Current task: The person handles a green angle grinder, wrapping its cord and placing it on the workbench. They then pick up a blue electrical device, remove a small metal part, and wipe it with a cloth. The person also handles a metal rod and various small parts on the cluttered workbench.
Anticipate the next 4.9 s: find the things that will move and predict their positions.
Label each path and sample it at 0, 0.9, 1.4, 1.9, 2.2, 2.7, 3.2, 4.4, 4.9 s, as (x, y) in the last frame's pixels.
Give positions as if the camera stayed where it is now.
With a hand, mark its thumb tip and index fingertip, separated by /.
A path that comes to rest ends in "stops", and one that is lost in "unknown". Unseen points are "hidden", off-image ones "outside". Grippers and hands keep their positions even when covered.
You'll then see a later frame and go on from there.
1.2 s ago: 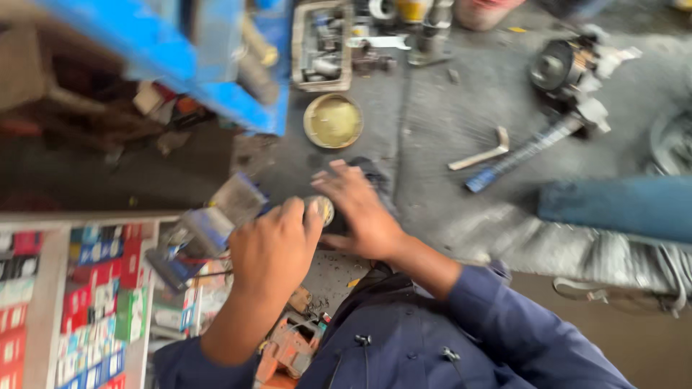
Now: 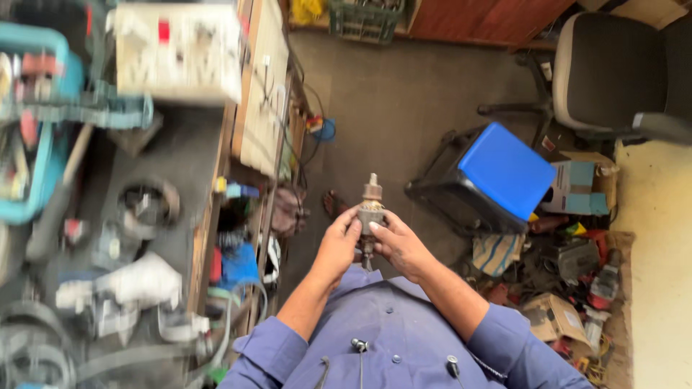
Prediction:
left hand: (359, 221)/(366, 207) (315, 135)/(314, 136) (340, 147)/(338, 149) (339, 280)/(335, 276) (342, 339)/(338, 334) outside outside outside outside
right hand: (373, 224)/(364, 212) outside/(387, 9) (348, 37)/(352, 72) (280, 223)/(296, 233) (284, 316)/(294, 311) outside outside outside outside

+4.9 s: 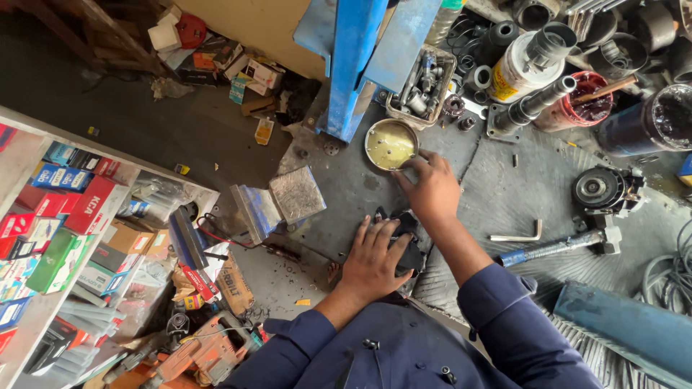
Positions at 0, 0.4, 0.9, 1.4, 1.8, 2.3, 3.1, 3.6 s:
black cloth rag: (400, 243) (400, 244) (398, 241) (412, 219) (445, 168) (390, 264) (442, 298) (344, 208)
small metal part: hidden hidden (434, 126) (496, 238) (469, 299) (489, 329) (490, 327) (482, 321)
left hand: (408, 271)/(407, 233) (409, 272)/(408, 234) (409, 270)/(411, 232) (419, 240)/(421, 208) (462, 201)/(469, 162) (398, 289)/(417, 265) (450, 324)/(466, 309) (368, 236)/(367, 221)
right hand: (395, 176)/(406, 167) (379, 171)/(406, 149) (420, 125)/(436, 123) (478, 218)/(491, 205) (458, 297)/(464, 284) (489, 332)/(492, 326) (492, 331)/(494, 326) (483, 325)/(486, 318)

